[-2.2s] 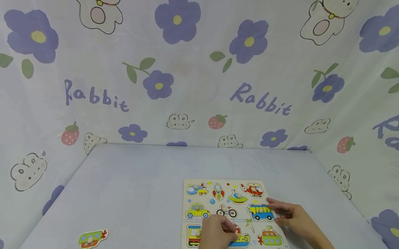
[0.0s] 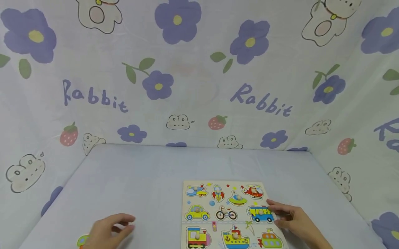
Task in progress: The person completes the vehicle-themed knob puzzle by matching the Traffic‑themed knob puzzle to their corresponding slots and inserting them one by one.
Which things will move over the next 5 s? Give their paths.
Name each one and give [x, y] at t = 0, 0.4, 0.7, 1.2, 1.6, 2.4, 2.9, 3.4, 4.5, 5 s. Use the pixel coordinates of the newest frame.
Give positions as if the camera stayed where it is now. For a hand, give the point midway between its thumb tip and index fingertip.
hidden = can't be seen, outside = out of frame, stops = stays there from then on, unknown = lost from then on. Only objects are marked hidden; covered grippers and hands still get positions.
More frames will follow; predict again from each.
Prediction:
green submarine puzzle piece: [84, 241] [84, 241] [94, 239] [95, 239] [107, 221] [147, 206] [180, 200] [203, 196] [255, 230] [257, 232]
left hand: [146, 215] [111, 220] [112, 224] [107, 231] [121, 214] [156, 201] [185, 195] [206, 193] [251, 218] [254, 220]

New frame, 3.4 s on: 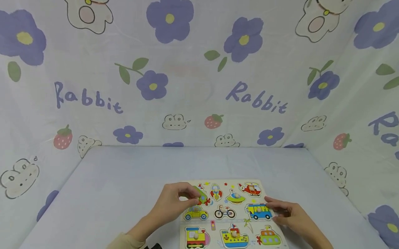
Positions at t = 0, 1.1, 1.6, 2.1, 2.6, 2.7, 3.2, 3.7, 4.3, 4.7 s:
green submarine puzzle piece: [199, 196] [254, 228] [256, 230] [256, 233] [255, 234] [255, 233] [263, 236] [266, 237] stops
left hand: [204, 193] [250, 216] [252, 218] [256, 223] [255, 222] [255, 222] [260, 221] [262, 223] [265, 220] [264, 219]

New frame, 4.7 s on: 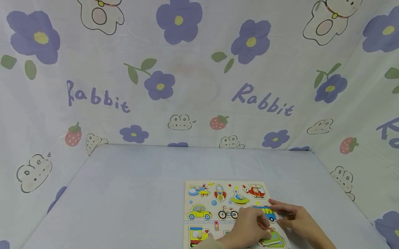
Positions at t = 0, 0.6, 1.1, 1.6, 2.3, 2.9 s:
left hand: [268, 221] [274, 226] [273, 224] [273, 224] [271, 219] [219, 188]

